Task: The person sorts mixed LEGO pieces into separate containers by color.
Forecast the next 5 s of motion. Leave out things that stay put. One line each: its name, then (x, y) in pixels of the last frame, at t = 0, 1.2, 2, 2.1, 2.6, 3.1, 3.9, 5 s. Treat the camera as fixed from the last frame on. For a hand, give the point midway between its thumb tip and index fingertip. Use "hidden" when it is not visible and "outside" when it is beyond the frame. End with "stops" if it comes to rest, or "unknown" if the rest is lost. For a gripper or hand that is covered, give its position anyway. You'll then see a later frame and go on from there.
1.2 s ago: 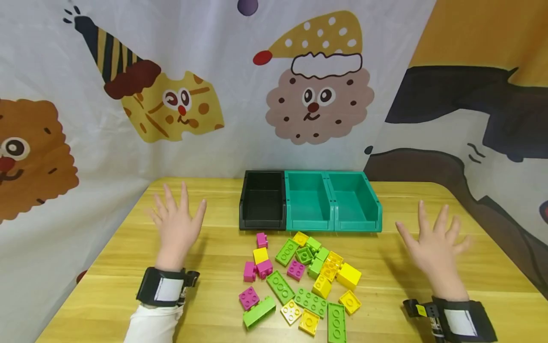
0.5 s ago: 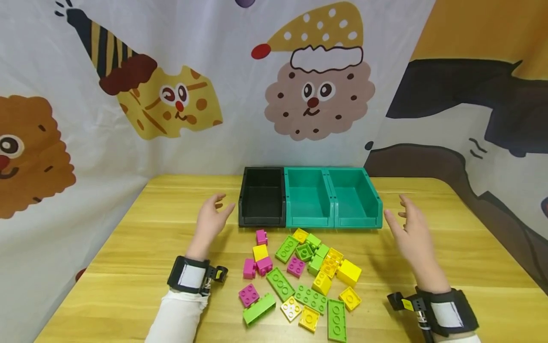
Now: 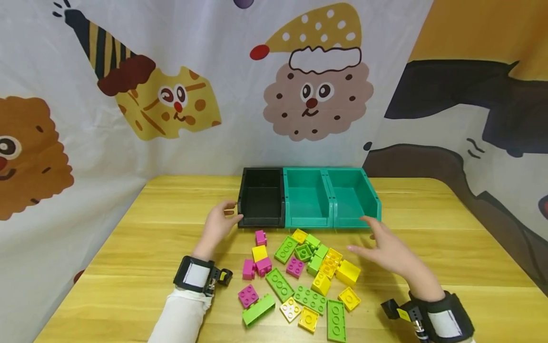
yellow rectangular brick: (348, 272) (345, 270) (348, 264) (349, 261) (355, 240) (360, 208) (343, 206) (343, 207)
right hand: (358, 231) (338, 272) (345, 268) (346, 267) (354, 243) (361, 206) (346, 205) (347, 207)

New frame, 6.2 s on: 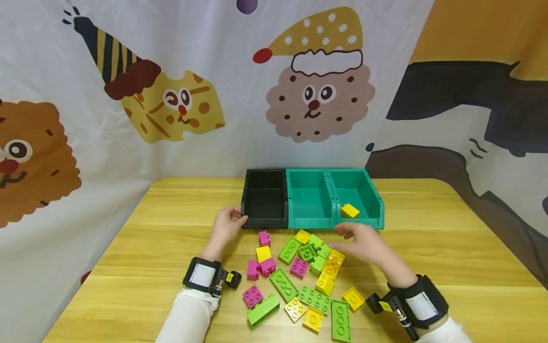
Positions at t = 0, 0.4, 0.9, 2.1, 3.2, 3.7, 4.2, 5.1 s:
long yellow plate: (333, 265) (333, 265) (332, 264) (332, 262) (338, 253) (343, 242) (358, 204) (351, 196)
right hand: (335, 239) (335, 251) (333, 256) (332, 264) (339, 249) (347, 237) (367, 199) (363, 196)

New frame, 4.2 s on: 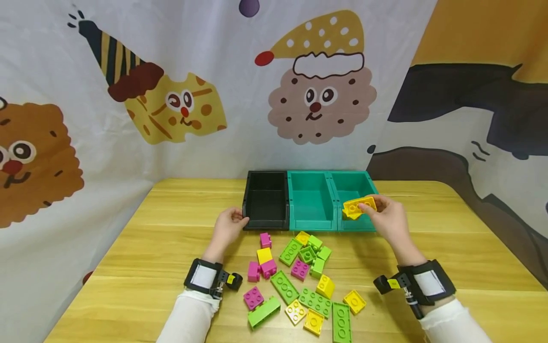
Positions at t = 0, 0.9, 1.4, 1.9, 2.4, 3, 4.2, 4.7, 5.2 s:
long yellow plate: (360, 206) (352, 198) (350, 201) (346, 202) stops
right hand: (368, 201) (364, 198) (360, 197) (356, 207) (355, 206) (352, 194) (349, 221) (347, 238) (351, 296)

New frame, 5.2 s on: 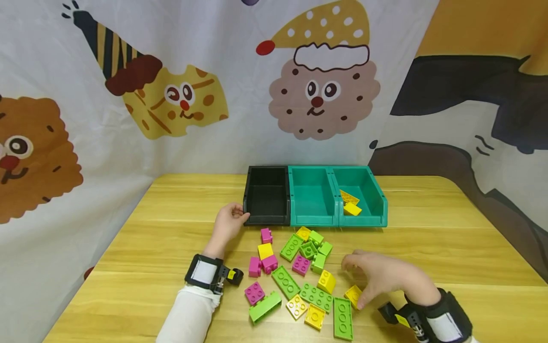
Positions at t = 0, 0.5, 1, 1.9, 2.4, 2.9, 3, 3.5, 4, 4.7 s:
yellow square brick: (354, 296) (353, 296) (352, 292) (351, 265) (355, 244) (361, 210) (360, 206) (354, 201) (352, 197) (349, 197)
right hand: (353, 291) (353, 304) (355, 303) (350, 269) (353, 247) (361, 211) (361, 206) (358, 198) (354, 197) (353, 196)

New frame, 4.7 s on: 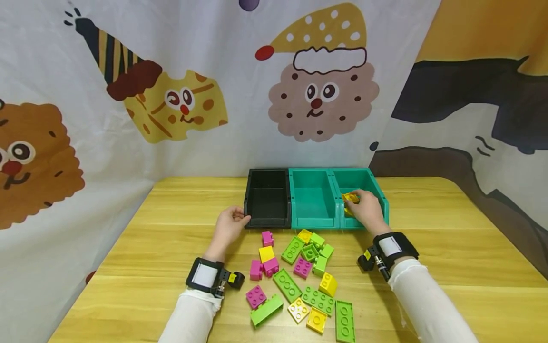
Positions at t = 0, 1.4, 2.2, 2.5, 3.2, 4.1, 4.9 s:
right hand: (354, 197) (352, 203) (346, 226) (344, 258) (346, 305) (349, 311) (349, 314)

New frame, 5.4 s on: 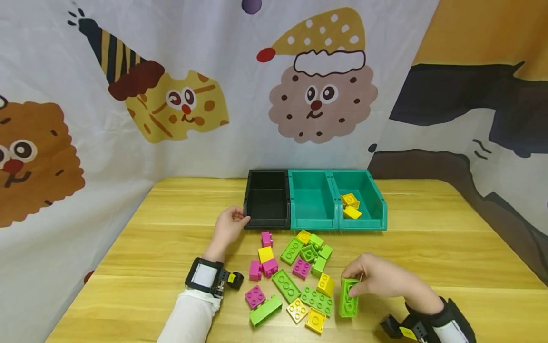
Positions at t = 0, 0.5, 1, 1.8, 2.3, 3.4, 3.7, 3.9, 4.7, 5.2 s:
long green plate: (348, 297) (338, 251) (323, 212) (307, 211) stops
right hand: (352, 297) (343, 246) (332, 210) (313, 208) (311, 206) (317, 207) (320, 222) (319, 230) (312, 240) (315, 237)

